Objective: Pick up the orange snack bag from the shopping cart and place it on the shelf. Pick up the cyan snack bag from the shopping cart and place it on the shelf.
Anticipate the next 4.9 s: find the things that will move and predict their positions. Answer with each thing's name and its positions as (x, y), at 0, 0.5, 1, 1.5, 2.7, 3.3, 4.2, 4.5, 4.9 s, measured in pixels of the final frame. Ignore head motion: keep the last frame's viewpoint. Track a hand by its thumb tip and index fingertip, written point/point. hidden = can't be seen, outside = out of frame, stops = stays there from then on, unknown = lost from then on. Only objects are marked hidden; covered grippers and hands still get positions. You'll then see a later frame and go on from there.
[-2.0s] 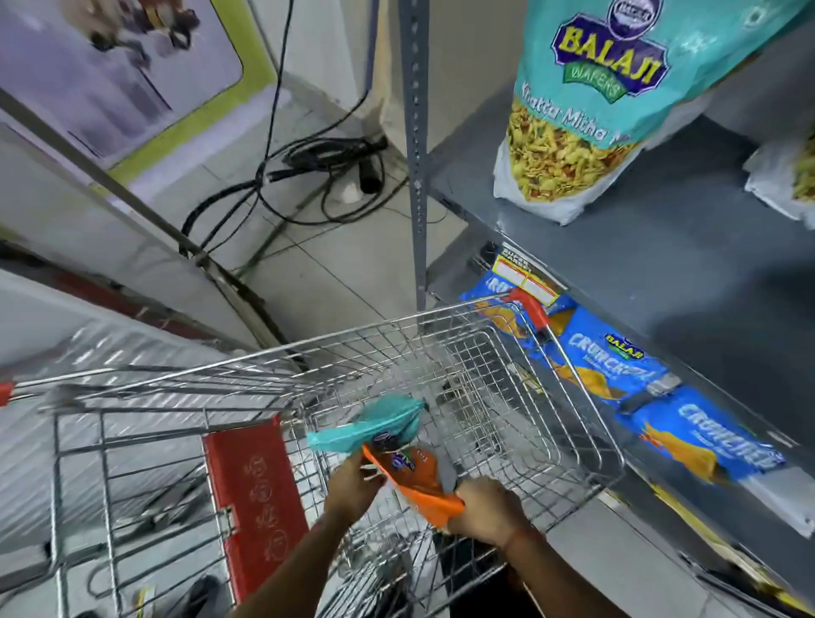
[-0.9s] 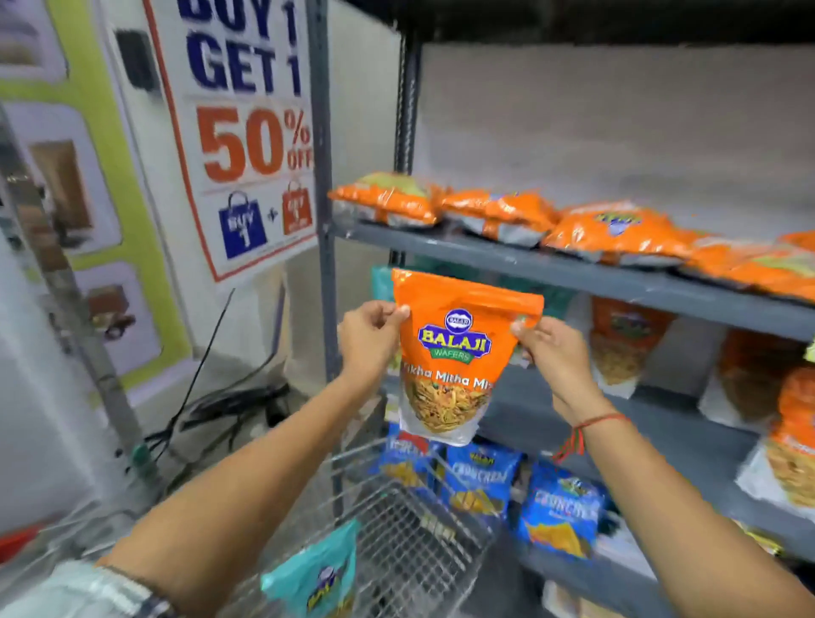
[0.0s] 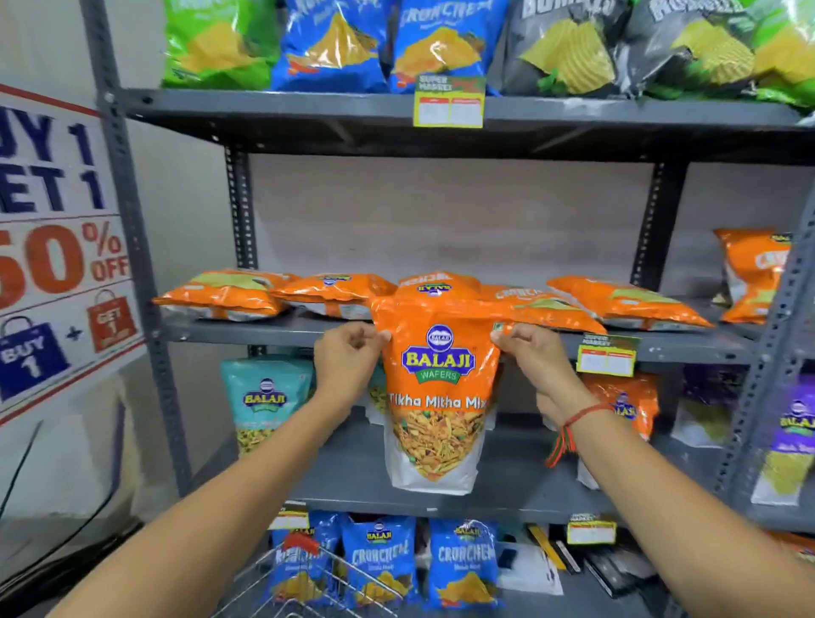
orange Balaji Tikha Mitha Mix bag: (437, 392) (483, 440) (490, 421) (488, 416) hidden hidden (490, 418) stops
cyan Balaji Khatta Mitha Mix bag: hidden hidden hidden hidden outside outside (338, 394) (341, 416) (362, 420)
left hand: (388, 330)/(386, 344) (449, 400)/(448, 407) (462, 391)/(463, 395) (435, 394)/(430, 392) outside outside (288, 334)/(275, 355) (303, 363)/(283, 384) (334, 391)/(319, 407)
right hand: (491, 331)/(491, 343) (520, 395)/(519, 403) (520, 388)/(521, 390) (498, 388)/(515, 383) outside (265, 603)/(284, 612) (384, 338)/(385, 347) (388, 375)/(390, 382) (399, 398)/(397, 402)

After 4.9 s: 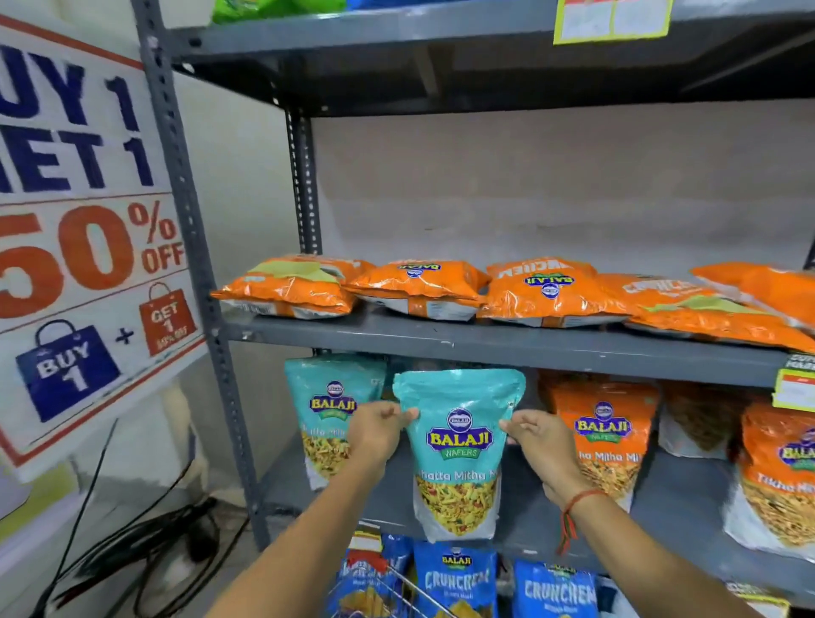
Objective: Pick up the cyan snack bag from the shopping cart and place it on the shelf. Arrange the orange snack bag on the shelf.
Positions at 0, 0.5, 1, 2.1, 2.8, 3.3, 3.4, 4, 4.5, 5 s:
cyan Balaji Khatta Mitha Mix bag: (457, 452) (473, 430) (478, 431) stops
orange Balaji Tikha Mitha Mix bag: (783, 478) (783, 478) (783, 478) (783, 478) (783, 478) (783, 478) (783, 478) (783, 478) (765, 480) (746, 480)
left hand: (418, 409)/(402, 432) (443, 398)/(438, 407) (449, 445)/(428, 433) (490, 479)/(482, 474) (590, 509)/(551, 475) (594, 503)/(570, 481) (596, 503)/(570, 479) (731, 541)/(716, 528) (776, 540)/(731, 509) (775, 543)/(728, 510)
right hand: (501, 423)/(499, 429) (510, 411)/(509, 412) (494, 459)/(510, 438) (555, 507)/(580, 468) (633, 508)/(646, 482) (618, 513)/(621, 485) (620, 512)/(627, 480) (809, 565)/outside (807, 548)/(813, 515) (801, 551)/(806, 518)

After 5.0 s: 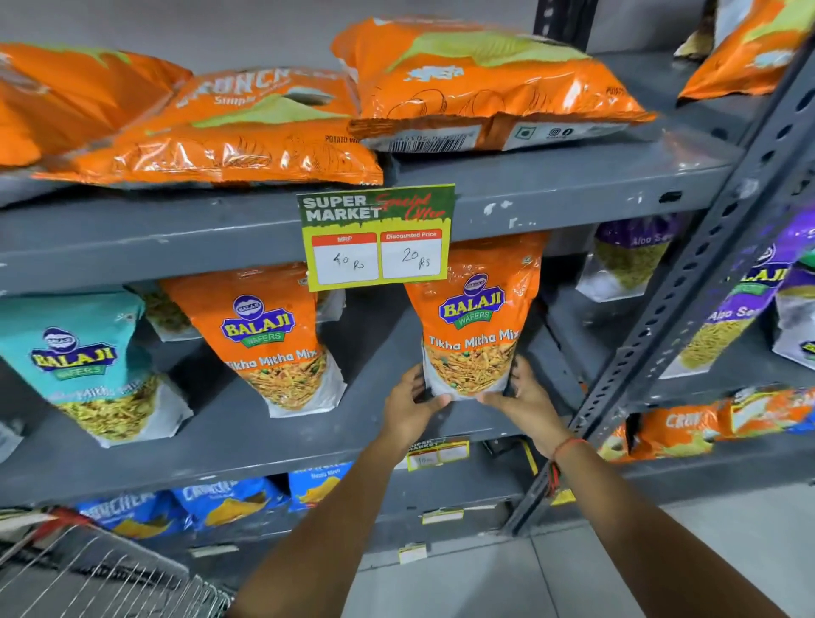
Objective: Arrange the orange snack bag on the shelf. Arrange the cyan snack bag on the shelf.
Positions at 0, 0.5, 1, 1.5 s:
orange Balaji Tikha Mitha Mix bag: (471, 321) (491, 307) (491, 307) hidden
left hand: (451, 397)/(428, 368) (276, 451)/(253, 415) outside outside
right hand: (476, 397)/(496, 357) (361, 430)/(435, 400) outside/(21, 487) outside

